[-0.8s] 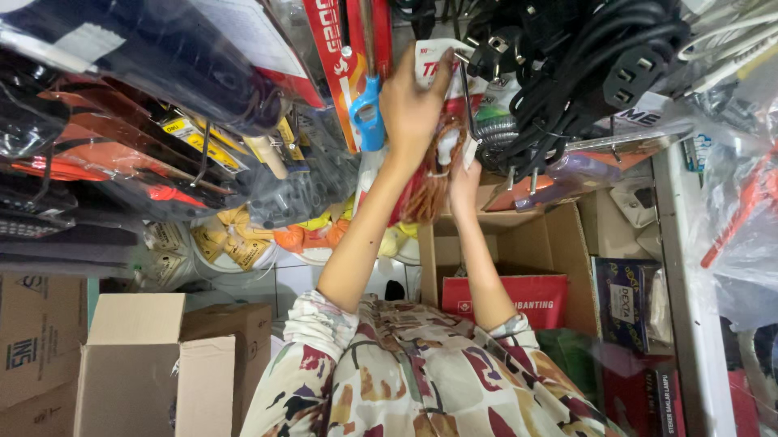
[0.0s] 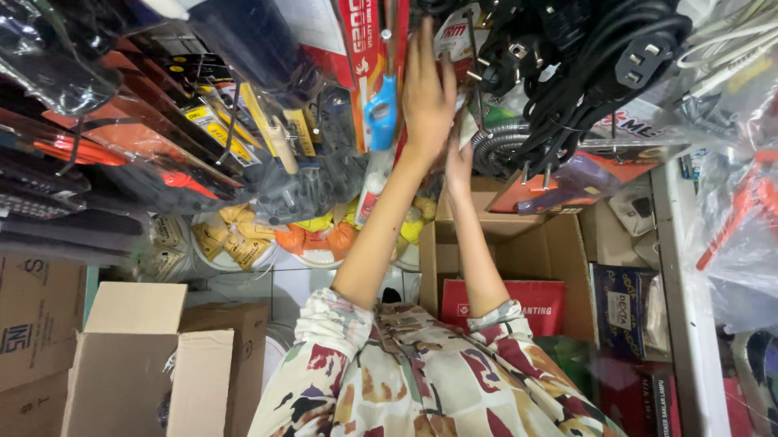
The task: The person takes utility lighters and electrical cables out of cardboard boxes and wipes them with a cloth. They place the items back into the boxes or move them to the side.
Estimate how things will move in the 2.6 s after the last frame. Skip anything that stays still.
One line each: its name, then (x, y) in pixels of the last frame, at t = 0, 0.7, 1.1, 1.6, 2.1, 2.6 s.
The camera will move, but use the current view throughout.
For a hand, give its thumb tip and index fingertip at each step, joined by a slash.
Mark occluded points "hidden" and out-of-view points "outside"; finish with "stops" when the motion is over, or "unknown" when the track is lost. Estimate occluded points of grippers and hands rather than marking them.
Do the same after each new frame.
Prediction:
cream wiping cloth: (467, 127) (457, 161) (441, 144) (423, 230) (250, 342) (208, 412)
red and white carded package: (456, 58) (456, 85) (456, 85) (456, 85) hidden hidden
left hand: (447, 57)/(425, 22) (434, 146)/(415, 110) (426, 173)/(414, 132) (311, 290)/(317, 272) outside outside
right hand: (455, 132)/(455, 117) (453, 168)/(465, 150) (438, 151)/(453, 126) (436, 227)/(437, 215) (257, 341)/(262, 322) (210, 404)/(211, 393)

